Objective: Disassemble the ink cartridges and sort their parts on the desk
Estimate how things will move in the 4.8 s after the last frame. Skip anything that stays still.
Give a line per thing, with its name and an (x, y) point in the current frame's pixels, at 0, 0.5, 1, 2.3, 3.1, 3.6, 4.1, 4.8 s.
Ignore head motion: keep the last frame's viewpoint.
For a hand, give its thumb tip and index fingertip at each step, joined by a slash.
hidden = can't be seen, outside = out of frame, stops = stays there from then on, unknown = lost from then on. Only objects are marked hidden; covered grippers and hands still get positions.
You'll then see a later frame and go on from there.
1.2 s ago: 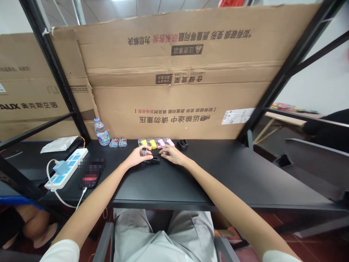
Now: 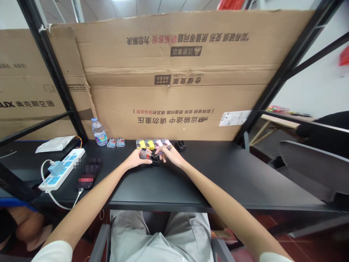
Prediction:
clear ink cartridge body: (146, 154) (145, 153) (146, 154) (151, 157) stops
black cartridge cover: (155, 162) (155, 161) (156, 161) (160, 160) (161, 162) (162, 162) (161, 162) (161, 158)
purple pen-shaped pry tool: (165, 148) (166, 149) (166, 149) (175, 151) (174, 154) (173, 155) stops
left hand: (153, 162)/(151, 154) (152, 162)/(151, 153) (153, 162)/(153, 155) (158, 162)/(156, 157) stops
right hand: (159, 148)/(157, 154) (161, 148)/(157, 151) (158, 152)/(155, 151) (165, 150)/(167, 156) (164, 154)/(166, 158) (166, 157)/(163, 157) (163, 155)/(163, 158) (164, 159)/(162, 159)

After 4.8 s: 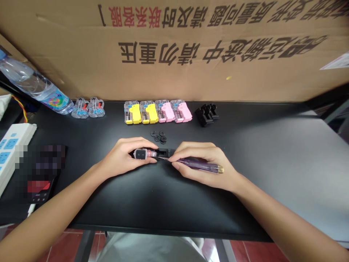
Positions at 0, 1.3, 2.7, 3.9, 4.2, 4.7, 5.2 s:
clear ink cartridge body: (145, 154) (119, 126) (156, 145) (159, 147) (159, 146) (162, 160) (162, 157)
black cartridge cover: (165, 154) (144, 128) (167, 156) (166, 158) (166, 158) hidden hidden
purple pen-shaped pry tool: (196, 164) (178, 172) (184, 162) (187, 162) (187, 165) (190, 166) (191, 166)
left hand: (157, 162)/(158, 150) (136, 126)/(129, 115) (157, 154)/(158, 147) (157, 156)/(162, 143) (155, 154)/(159, 144) (156, 164)/(160, 155) (155, 159)/(161, 150)
right hand: (174, 166)/(168, 164) (164, 172)/(155, 169) (166, 157)/(165, 157) (165, 156)/(164, 158) (166, 157)/(164, 160) (170, 160)/(167, 158) (171, 154)/(171, 161)

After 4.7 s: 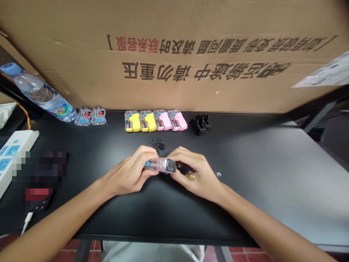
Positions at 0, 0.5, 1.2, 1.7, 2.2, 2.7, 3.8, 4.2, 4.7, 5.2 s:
clear ink cartridge body: (160, 165) (161, 168) (107, 146) (104, 137) hidden hidden (97, 134) stops
black cartridge cover: hidden hidden (189, 146) (200, 132) (197, 134) stops
purple pen-shaped pry tool: (186, 172) (187, 172) (203, 136) (204, 126) (195, 132) (195, 131) (159, 151) (170, 151) (177, 146) (158, 170)
clear ink cartridge body: (129, 119) (129, 119) (129, 119) (129, 119) (129, 119) (129, 119) (124, 132) (124, 131) (128, 142) (141, 145)
yellow cartridge cover: (135, 123) (135, 123) (135, 123) (135, 123) (135, 123) (135, 123) (130, 136) (131, 135) (135, 148) (149, 155)
left hand: (155, 170)/(159, 161) (154, 165)/(159, 156) (123, 134)/(116, 116) (112, 126)/(112, 117) (114, 129)/(117, 129) (119, 133)/(124, 121) (134, 150)/(126, 138) (129, 146)/(130, 130) (136, 169)/(131, 147) (99, 138)/(89, 134)
right hand: (168, 166)/(165, 165) (169, 160)/(169, 168) (192, 131)/(189, 134) (197, 124)/(200, 132) (191, 133)/(191, 138) (190, 134)/(185, 131) (155, 152)/(145, 142) (163, 150)/(154, 142) (171, 146)/(163, 134) (148, 171)/(138, 159)

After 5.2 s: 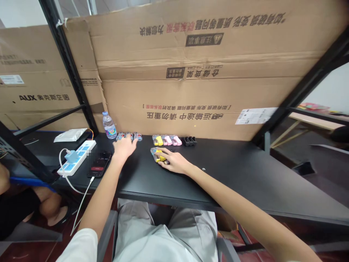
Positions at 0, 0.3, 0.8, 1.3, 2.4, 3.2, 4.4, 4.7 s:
purple pen-shaped pry tool: (166, 162) (166, 160) (169, 158) (172, 154) (183, 149) (179, 146) stops
yellow cartridge cover: (160, 156) (160, 156) (159, 155) (164, 149) (165, 157) (166, 158) (165, 152) (165, 153)
left hand: (138, 139)/(130, 140) (132, 148)/(124, 148) (161, 166)/(164, 144) (163, 156)/(166, 141) (162, 160)/(161, 152) (165, 158)/(164, 153) (162, 156)/(161, 150) (162, 156)/(162, 150)
right hand: (160, 162)/(155, 155) (160, 161)/(155, 152) (165, 162)/(161, 151) (168, 153)/(162, 147) (186, 137)/(175, 145) (175, 147)/(171, 147) (173, 144)/(169, 148) (170, 146)/(167, 148)

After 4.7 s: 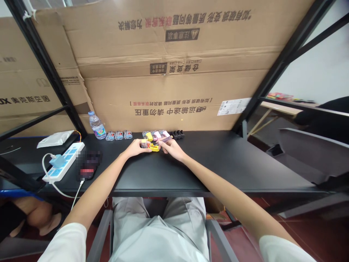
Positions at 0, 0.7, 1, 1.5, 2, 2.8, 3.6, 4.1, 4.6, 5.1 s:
purple pen-shaped pry tool: (165, 140) (165, 140) (166, 140) (166, 142) (165, 140) (163, 144) (175, 137) (163, 145) stops
clear ink cartridge body: (145, 145) (145, 144) (145, 144) (140, 141) (139, 141) (139, 141) (143, 138) (150, 140) stops
yellow cartridge cover: (155, 148) (154, 147) (154, 147) (147, 141) (147, 141) (147, 142) (154, 142) (158, 145) stops
left hand: (152, 151)/(152, 145) (152, 149)/(151, 144) (152, 150)/(151, 144) (146, 144)/(142, 140) (146, 144)/(143, 140) (145, 144)/(142, 139) (149, 143)/(149, 136) (153, 144)/(154, 139) stops
right hand: (158, 141)/(157, 144) (157, 141)/(159, 146) (159, 139)/(159, 144) (160, 141)/(157, 140) (159, 139)/(156, 140) (161, 139)/(159, 147) (171, 131)/(168, 139) (157, 146)/(155, 146) (159, 144)/(156, 144) (158, 143)/(161, 146)

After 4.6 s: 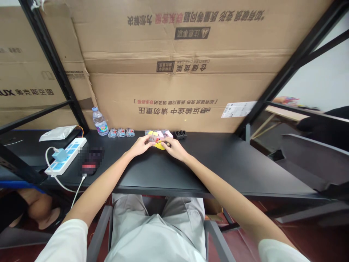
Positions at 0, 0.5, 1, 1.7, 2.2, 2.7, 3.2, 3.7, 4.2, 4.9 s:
purple pen-shaped pry tool: (167, 144) (168, 144) (195, 132) (193, 137) (195, 137) (195, 133) (188, 134) (180, 133) (180, 135) (171, 144)
clear ink cartridge body: (154, 139) (153, 139) (141, 135) (136, 139) (138, 137) (125, 141) (114, 144) stops
yellow cartridge cover: (160, 146) (160, 146) (186, 132) (187, 141) (189, 141) stops
clear ink cartridge with yellow cover: (151, 133) (151, 133) (151, 133) (151, 133) (151, 133) (151, 133) (151, 133) (151, 133) (149, 139) (149, 142)
left hand: (156, 143)/(157, 138) (156, 142)/(156, 137) (142, 138)/(142, 126) (141, 144)/(140, 141) (141, 139)/(142, 140) (130, 142)/(127, 143) (146, 143)/(147, 142) (148, 144)/(154, 135) (149, 147)/(152, 139) (149, 148)/(144, 144)
right hand: (161, 143)/(158, 142) (161, 142)/(163, 145) (190, 130)/(189, 133) (188, 138)/(190, 140) (190, 137)/(192, 140) (192, 132)/(191, 136) (183, 131)/(184, 138) (177, 130)/(172, 129) (175, 132)/(173, 135) (168, 142)/(164, 141)

